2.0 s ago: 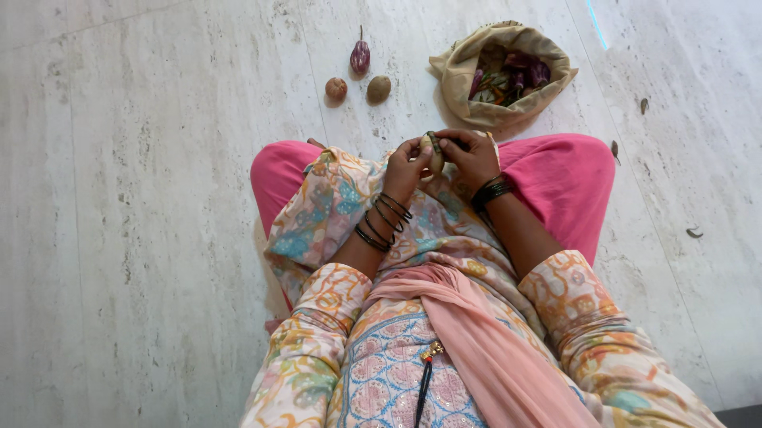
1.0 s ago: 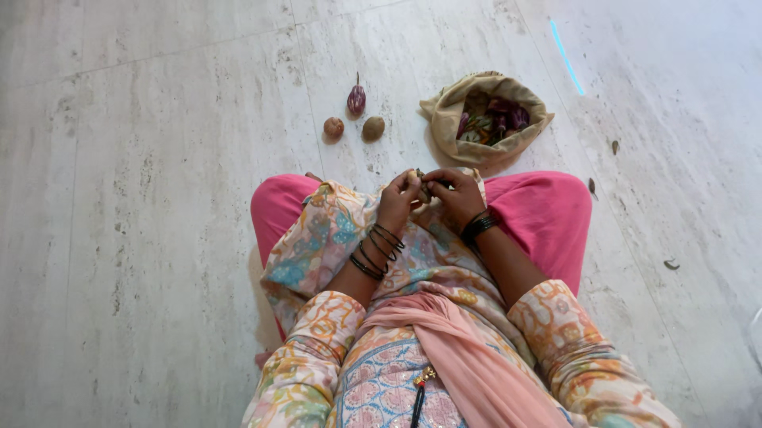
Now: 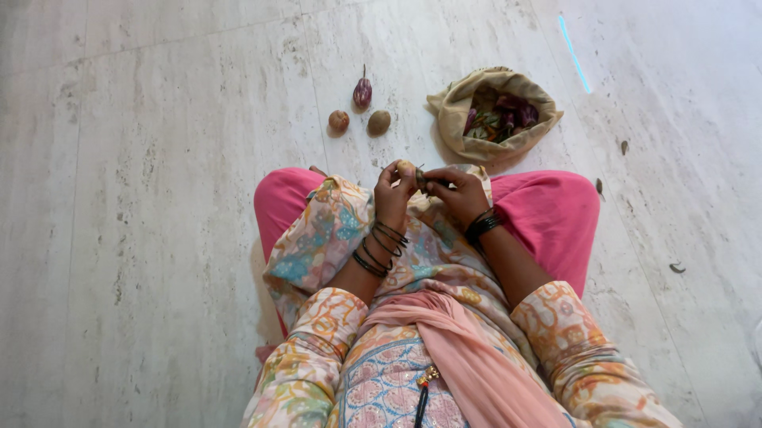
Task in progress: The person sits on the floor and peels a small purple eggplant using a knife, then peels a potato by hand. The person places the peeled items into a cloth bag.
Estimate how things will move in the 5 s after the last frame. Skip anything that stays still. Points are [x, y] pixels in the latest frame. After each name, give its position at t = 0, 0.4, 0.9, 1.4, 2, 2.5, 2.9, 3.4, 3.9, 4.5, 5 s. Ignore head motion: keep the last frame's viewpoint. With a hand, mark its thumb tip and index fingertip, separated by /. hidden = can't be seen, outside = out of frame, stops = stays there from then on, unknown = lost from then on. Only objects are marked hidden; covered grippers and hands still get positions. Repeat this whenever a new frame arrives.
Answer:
pale brown potato: [407, 174] [424, 189] [430, 196] [402, 177] [403, 176] [422, 194] [399, 174] [422, 190] [415, 183] [402, 174] [430, 194]
left hand: [408, 168]/[405, 162] [421, 181]/[423, 175] [427, 184]/[427, 180] [405, 170]/[400, 170] [402, 166]/[400, 165] [420, 181]/[418, 178] [398, 167]/[397, 163] [417, 175]/[421, 169] [411, 177]/[415, 167] [399, 170]/[394, 160] [426, 183]/[427, 174]

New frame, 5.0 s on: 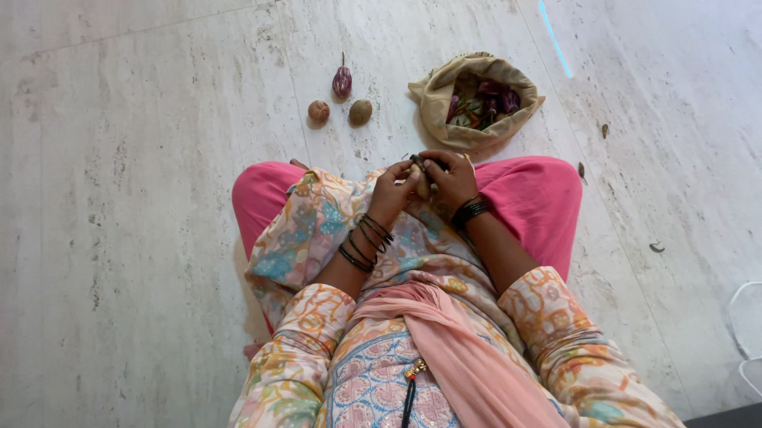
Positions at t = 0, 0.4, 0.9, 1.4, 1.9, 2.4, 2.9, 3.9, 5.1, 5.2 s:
pale brown potato: [419, 182] [395, 165] [417, 182] [416, 175] [389, 164] [414, 178] [413, 180] [397, 169] [400, 167] [391, 166]
small dark green vegetable pods: [420, 164] [410, 172] [410, 163] [431, 154] [401, 166] [414, 161] [411, 163] [406, 169] [410, 164] [400, 167]
left hand: [415, 172]/[416, 162] [394, 161]/[391, 152] [411, 170]/[414, 165] [411, 168]/[412, 160] [388, 160]/[387, 152] [410, 171]/[409, 161] [406, 168]/[405, 160] [396, 165]/[394, 158] [397, 160]/[397, 158] [388, 157]/[391, 158]
right hand: [426, 162]/[422, 156] [416, 173]/[411, 164] [421, 164]/[414, 156] [433, 159]/[433, 144] [408, 179]/[404, 162] [422, 167]/[416, 156] [426, 169]/[417, 160] [417, 175]/[410, 165] [417, 174]/[410, 164] [413, 178]/[406, 168]

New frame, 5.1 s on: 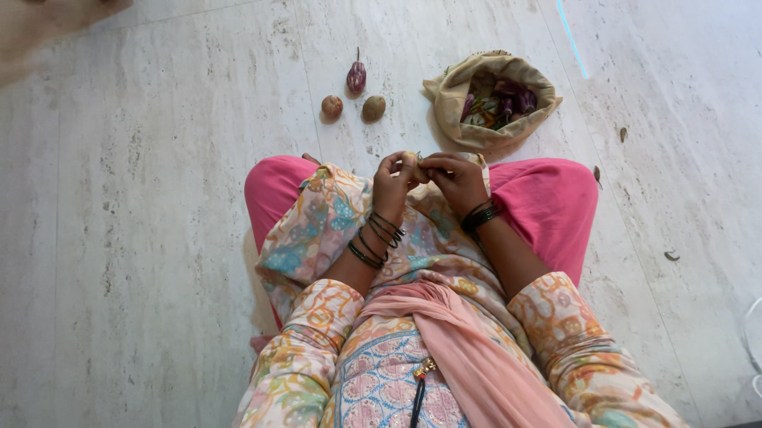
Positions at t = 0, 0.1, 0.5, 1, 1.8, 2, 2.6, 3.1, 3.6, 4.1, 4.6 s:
pale brown potato: [413, 165] [404, 164] [426, 183] [421, 179] [417, 173] [426, 183] [409, 171] [410, 171] [428, 183] [404, 166] [418, 174]
left hand: [410, 158]/[410, 156] [401, 155]/[404, 156] [423, 167]/[426, 167] [415, 165]/[419, 164] [412, 164]/[415, 161] [423, 170]/[425, 165] [406, 164]/[410, 161] [401, 163]/[405, 160] [418, 170]/[424, 164] [400, 162]/[404, 157] [411, 165]/[412, 161]

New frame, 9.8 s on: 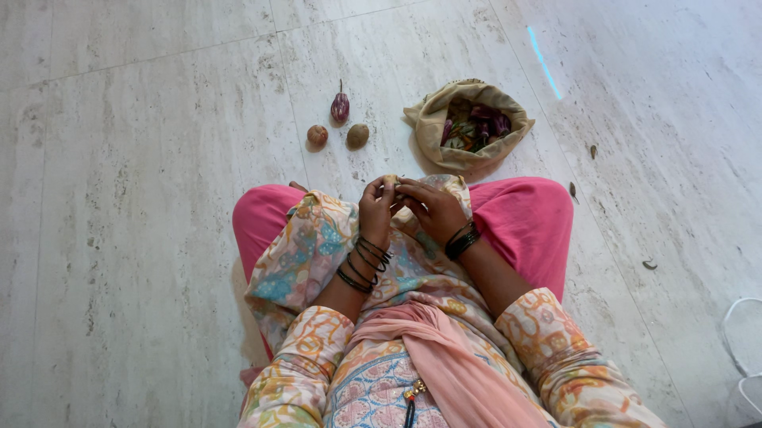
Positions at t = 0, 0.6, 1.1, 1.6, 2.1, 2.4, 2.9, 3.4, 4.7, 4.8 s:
pale brown potato: [391, 187] [397, 190] [408, 198] [389, 186] [397, 192] [409, 199] [396, 192] [403, 190] [409, 195] [415, 197]
left hand: [387, 183]/[390, 179] [393, 183]/[394, 179] [401, 192]/[404, 181] [386, 185]/[387, 177] [398, 189]/[399, 180] [404, 192]/[403, 182] [391, 189]/[391, 180] [397, 186]/[396, 177] [402, 188]/[402, 180] [409, 191]/[409, 183]
right hand: [406, 202]/[401, 186] [410, 195]/[406, 182] [417, 190]/[410, 178] [411, 197]/[403, 188] [408, 196]/[408, 186] [422, 189]/[417, 175] [415, 198]/[401, 183] [420, 194]/[410, 175] [421, 191]/[413, 180] [424, 187]/[418, 176]

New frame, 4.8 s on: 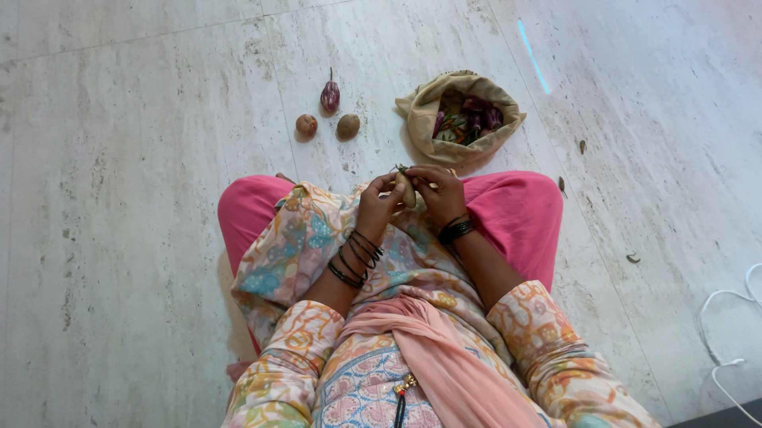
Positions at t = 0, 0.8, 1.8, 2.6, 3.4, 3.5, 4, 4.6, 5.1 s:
pale brown potato: [405, 190] [403, 191] [381, 174] [390, 188] [402, 192] [402, 193] [398, 195] [391, 193] [370, 175]
small dark green vegetable pods: [402, 171] [402, 172] [390, 183] [396, 180] [400, 176] [400, 174] [399, 179] [395, 186] [387, 198]
left hand: [399, 184]/[399, 176] [397, 184]/[397, 176] [376, 176]/[377, 166] [383, 179]/[386, 174] [390, 180]/[397, 176] [391, 182]/[396, 176] [389, 180]/[398, 178] [385, 179]/[395, 181] [356, 168]/[363, 162]
right hand: [415, 180]/[409, 169] [414, 184]/[406, 174] [404, 195]/[395, 188] [409, 191]/[400, 183] [413, 186]/[406, 177] [415, 184]/[407, 175] [411, 189]/[405, 180] [408, 195]/[402, 187] [401, 204]/[392, 199]

